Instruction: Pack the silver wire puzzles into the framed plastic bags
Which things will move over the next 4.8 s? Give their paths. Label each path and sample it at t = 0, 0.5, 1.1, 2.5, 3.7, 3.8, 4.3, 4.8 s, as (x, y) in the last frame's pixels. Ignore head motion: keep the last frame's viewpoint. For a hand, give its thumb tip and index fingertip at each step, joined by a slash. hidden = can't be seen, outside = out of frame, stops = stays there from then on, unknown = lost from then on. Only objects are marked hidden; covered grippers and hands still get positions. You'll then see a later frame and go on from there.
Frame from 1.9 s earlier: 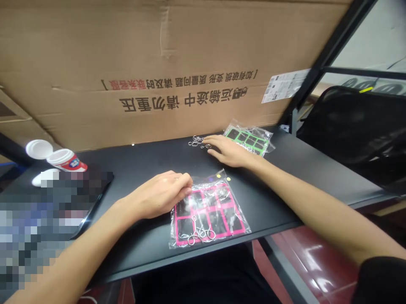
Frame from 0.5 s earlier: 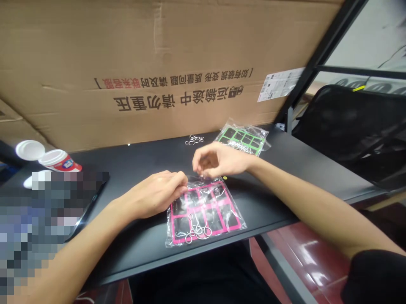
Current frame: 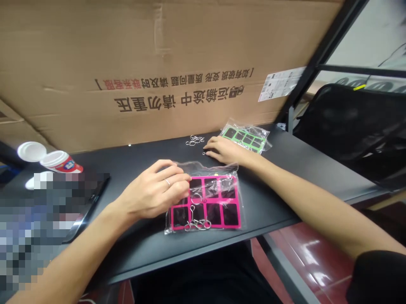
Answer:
clear plastic bag with pink frame: (204, 201) (209, 220) (210, 220) (203, 213) (208, 218) (207, 217) (206, 215) (211, 212)
silver wire puzzle: (205, 153) (212, 159) (196, 177) hidden hidden hidden hidden hidden
silver wire ring puzzle: hidden hidden hidden (195, 161) (195, 164) (195, 165) (197, 182) hidden
right hand: (207, 153)/(204, 152) (216, 163)/(220, 162) (204, 176)/(204, 177) (209, 153)/(204, 155) (196, 167)/(196, 164) (195, 168)/(197, 166) (198, 179)/(196, 178) (196, 158)/(187, 149)

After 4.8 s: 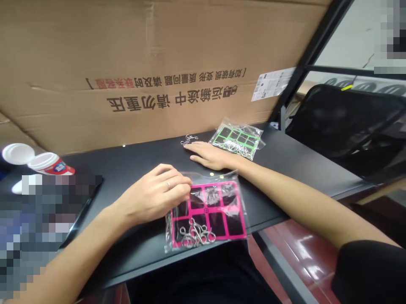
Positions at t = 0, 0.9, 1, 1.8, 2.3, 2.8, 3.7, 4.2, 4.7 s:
silver wire puzzle: (185, 144) (205, 158) (206, 158) hidden hidden hidden hidden hidden hidden
silver wire puzzle: hidden (185, 142) (185, 142) (185, 142) (193, 149) (196, 151) (194, 170) hidden hidden
silver wire puzzle: hidden hidden hidden hidden hidden hidden (196, 138) (194, 144) (193, 148)
left hand: (186, 195)/(189, 197) (183, 190)/(183, 193) (183, 190)/(183, 191) (181, 187)/(184, 187) stops
right hand: (192, 159)/(183, 149) (208, 159)/(206, 158) (206, 159)/(206, 158) (193, 157)/(186, 145) (191, 154)/(187, 147) (198, 152)/(196, 153) (198, 170)/(195, 171) (194, 153)/(188, 140) (197, 150)/(191, 144)

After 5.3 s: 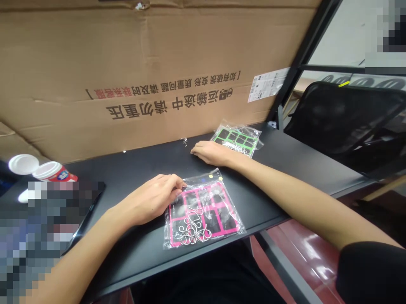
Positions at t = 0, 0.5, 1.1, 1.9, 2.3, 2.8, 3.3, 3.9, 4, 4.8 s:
right hand: (196, 154)/(192, 156) (197, 155)/(192, 159) (197, 157)/(192, 161) (197, 157)/(192, 161) (197, 157)/(192, 161) (198, 157)/(193, 161) (198, 157)/(192, 161) (198, 157)/(192, 162) (198, 157)/(192, 161) (192, 157)/(184, 147)

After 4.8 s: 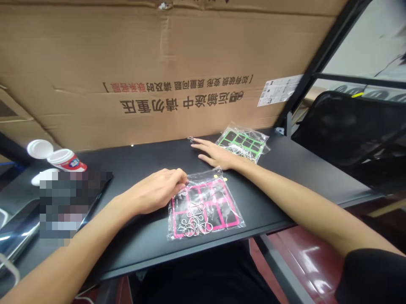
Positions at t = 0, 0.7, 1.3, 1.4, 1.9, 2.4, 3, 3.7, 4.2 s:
silver wire puzzle: (192, 143) (197, 155) (198, 157) (199, 157) (199, 157) (199, 157) (200, 158) (195, 181) hidden
right hand: (198, 155)/(191, 145) (201, 156)/(196, 158) (203, 156)/(197, 158) (203, 156)/(197, 158) (204, 155)/(198, 158) (204, 156)/(197, 158) (205, 156)/(200, 159) (199, 185)/(196, 184) (196, 156)/(190, 144)

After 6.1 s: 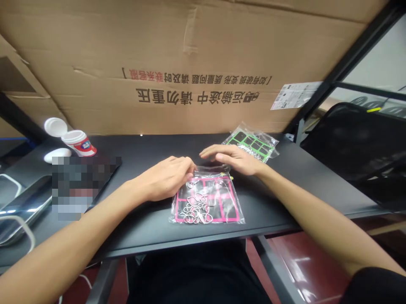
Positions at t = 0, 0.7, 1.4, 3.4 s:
clear plastic bag with pink frame: (207, 198) (203, 173) (249, 143) (242, 146)
left hand: (191, 174)/(188, 177) (185, 163)/(184, 160) (191, 165)/(191, 167) unknown
right hand: (212, 161)/(203, 161) (218, 156)/(214, 159) (262, 139)/(259, 137) (271, 123)/(265, 134)

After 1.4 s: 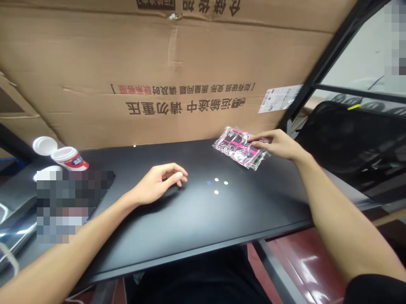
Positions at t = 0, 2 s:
right hand: (253, 143)/(250, 141) (260, 127)/(256, 137)

